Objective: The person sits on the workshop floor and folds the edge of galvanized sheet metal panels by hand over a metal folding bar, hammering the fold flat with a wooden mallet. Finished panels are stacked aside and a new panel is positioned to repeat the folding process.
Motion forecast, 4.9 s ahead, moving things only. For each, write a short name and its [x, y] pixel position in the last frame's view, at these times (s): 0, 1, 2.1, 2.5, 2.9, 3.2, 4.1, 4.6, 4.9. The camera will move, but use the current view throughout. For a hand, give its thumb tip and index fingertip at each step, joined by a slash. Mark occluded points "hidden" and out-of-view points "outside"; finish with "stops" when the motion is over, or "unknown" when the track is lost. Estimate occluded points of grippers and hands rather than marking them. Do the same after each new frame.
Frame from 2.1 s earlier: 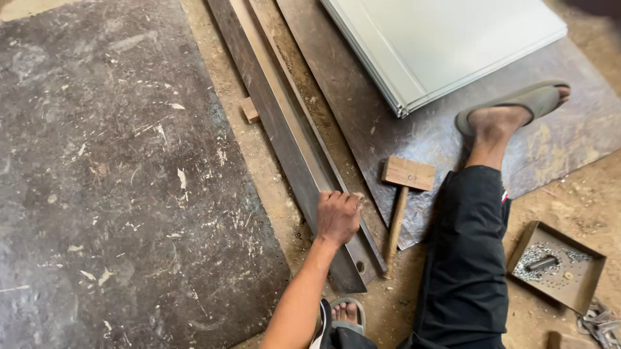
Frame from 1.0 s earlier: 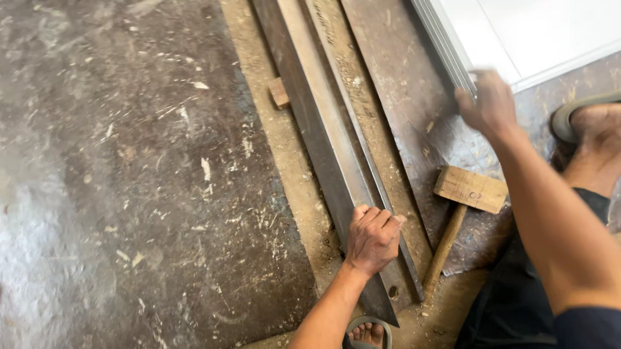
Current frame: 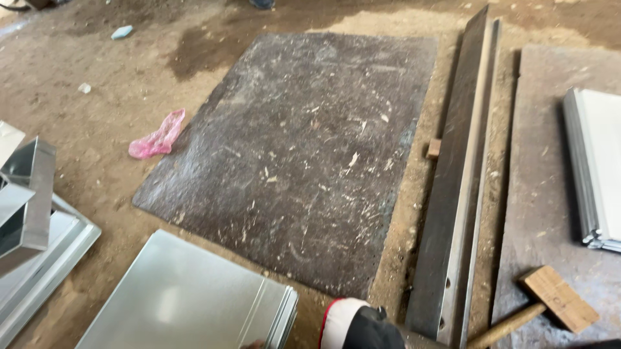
galvanized sheet metal panel: [189, 302] outside [258, 299] [263, 275] [261, 274] [223, 254] [425, 210] [396, 196] [369, 191]
left hand: [281, 338]/[275, 326] outside [341, 338]/[342, 313] outside/[298, 332] outside/[282, 334] [285, 329]/[280, 338] [352, 259]/[344, 256] [343, 252]/[342, 251] [325, 250]/[324, 250]

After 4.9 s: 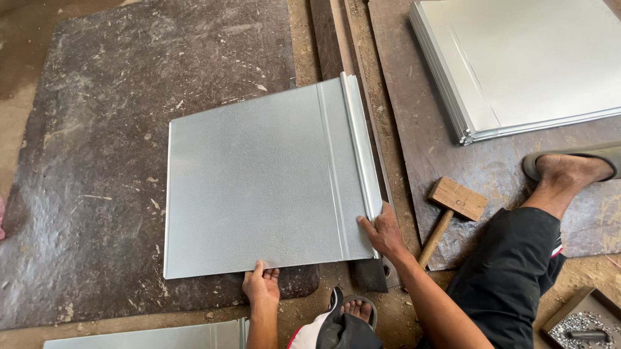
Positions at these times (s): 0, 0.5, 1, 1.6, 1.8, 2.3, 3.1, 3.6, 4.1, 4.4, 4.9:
galvanized sheet metal panel: [272, 186] [271, 185] [281, 177] [282, 164] [282, 163] [289, 165] [280, 167] [300, 168] [321, 150] [317, 148] [277, 158]
wooden mallet with large block head: [450, 211] [450, 214] [440, 160] [410, 86] [385, 100] [394, 157] [447, 246] [439, 240] [429, 233] [428, 233] [438, 242]
left hand: [258, 259]/[257, 259] [290, 250]/[285, 246] [359, 162]/[353, 150] [361, 155]/[356, 137] [361, 156]/[356, 139] [356, 150]/[351, 132] [367, 163]/[367, 147] [376, 163]/[374, 146] [383, 158]/[389, 132] [372, 154]/[378, 140] [364, 158]/[372, 153]
right hand: [359, 221]/[374, 235] [421, 253]/[436, 261] [435, 210]/[428, 226] [396, 134]/[393, 156] [393, 140]/[391, 154] [402, 203]/[402, 211] [440, 305]/[433, 327] [437, 298]/[433, 321] [432, 274]/[428, 301] [428, 273]/[429, 302] [425, 290]/[426, 304]

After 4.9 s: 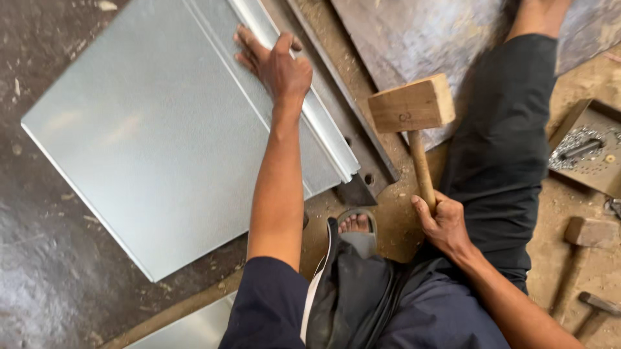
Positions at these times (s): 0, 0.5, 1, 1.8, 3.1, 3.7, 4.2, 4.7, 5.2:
galvanized sheet metal panel: [180, 121] [184, 127] [186, 128] [182, 128] [182, 124] [181, 136] [177, 136] [175, 135] [170, 122]
wooden mallet with large block head: [413, 128] [378, 147] [511, 169] [513, 143] [400, 155] [372, 99] [366, 86] [345, 46] outside
left hand: [290, 63]/[298, 51] [289, 56]/[299, 52] [289, 58]/[297, 53] [291, 54]/[296, 50] [295, 52]/[294, 49] [274, 23]/outside [274, 28]/[282, 22] [272, 25]/[280, 23] [266, 20]/[275, 18]
right hand: [412, 195]/[417, 206] [404, 206]/[410, 223] [441, 227]/[430, 234] [441, 208]/[431, 218] [431, 214]/[427, 238] [391, 153]/[399, 169] [386, 136]/[392, 155] [369, 101]/[377, 131] outside

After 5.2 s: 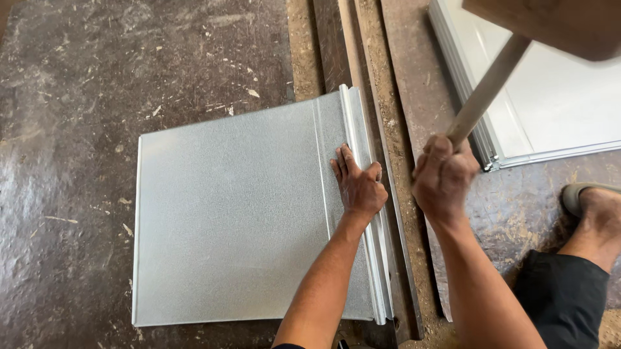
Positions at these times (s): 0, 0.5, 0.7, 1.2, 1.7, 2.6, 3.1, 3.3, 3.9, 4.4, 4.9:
galvanized sheet metal panel: [257, 213] [255, 218] [255, 215] [260, 216] [257, 215] [257, 227] [260, 228] [260, 227] [258, 226] [263, 226] [265, 226]
wooden mallet with large block head: [522, 41] [401, 118] [414, 137] [446, 81] [449, 83] [547, 185] [479, 231] [459, 259] [519, 299] [448, 199] [400, 158]
left hand: [368, 178]/[375, 179] [370, 183]/[378, 178] [370, 183]/[378, 183] [369, 182]/[377, 179] [368, 182]/[377, 179] [353, 189]/[349, 170] [355, 192]/[353, 172] [354, 196]/[352, 175] [356, 193]/[353, 173] [354, 189]/[352, 169] [354, 187]/[351, 167]
right hand: [431, 145]/[418, 167] [416, 184]/[416, 208] [424, 201]/[420, 220] [421, 164]/[411, 190] [420, 157]/[412, 177] [459, 260]/[444, 273] [457, 312]/[443, 335] [456, 343]/outside outside [441, 274]/[430, 297] [425, 222]/[413, 238]

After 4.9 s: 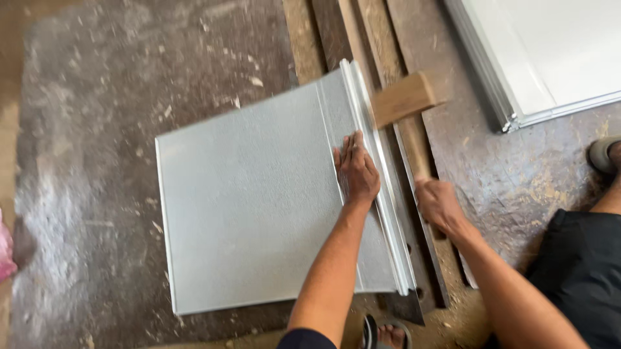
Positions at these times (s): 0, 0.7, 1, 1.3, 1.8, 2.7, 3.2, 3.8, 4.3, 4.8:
galvanized sheet metal panel: [279, 199] [277, 199] [275, 200] [273, 205] [280, 209] [266, 205] [263, 206] [262, 202] [260, 200] [258, 206]
wooden mallet with large block head: [408, 116] [432, 82] [587, 159] [571, 242] [542, 286] [472, 305] [466, 246] [448, 187] [414, 146] [468, 100]
left hand: [363, 152]/[359, 132] [363, 149]/[358, 131] [382, 197]/[371, 175] [382, 222]/[374, 196] [382, 226]/[377, 201] [388, 213]/[376, 180] [374, 157]/[363, 136] [370, 156]/[361, 134] [368, 155]/[360, 132] [366, 151]/[357, 129]
right hand: [439, 179]/[428, 196] [427, 151]/[422, 171] [520, 227]/[502, 234] [500, 292]/[478, 301] [494, 346]/outside outside [485, 309]/[472, 323] [457, 246]/[451, 264] [445, 202]/[438, 213] [447, 149]/[436, 169]

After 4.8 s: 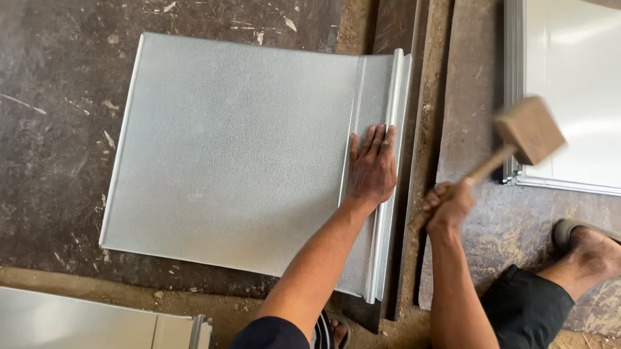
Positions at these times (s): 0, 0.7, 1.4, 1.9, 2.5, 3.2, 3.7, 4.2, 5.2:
galvanized sheet metal panel: [254, 163] [253, 163] [253, 177] [274, 238] outside [426, 231] [407, 235] outside outside
wooden mallet with large block head: [512, 145] [450, 95] [471, 265] [477, 305] stops
left hand: [390, 152]/[391, 126] [390, 151]/[390, 126] [397, 173]/[396, 142] [309, 312]/[345, 297] unknown
right hand: [461, 181]/[443, 195] [438, 148]/[431, 161] [438, 298]/[437, 307] outside outside [518, 318]/[504, 348] [518, 287]/[502, 289] outside [573, 160]/[556, 160]

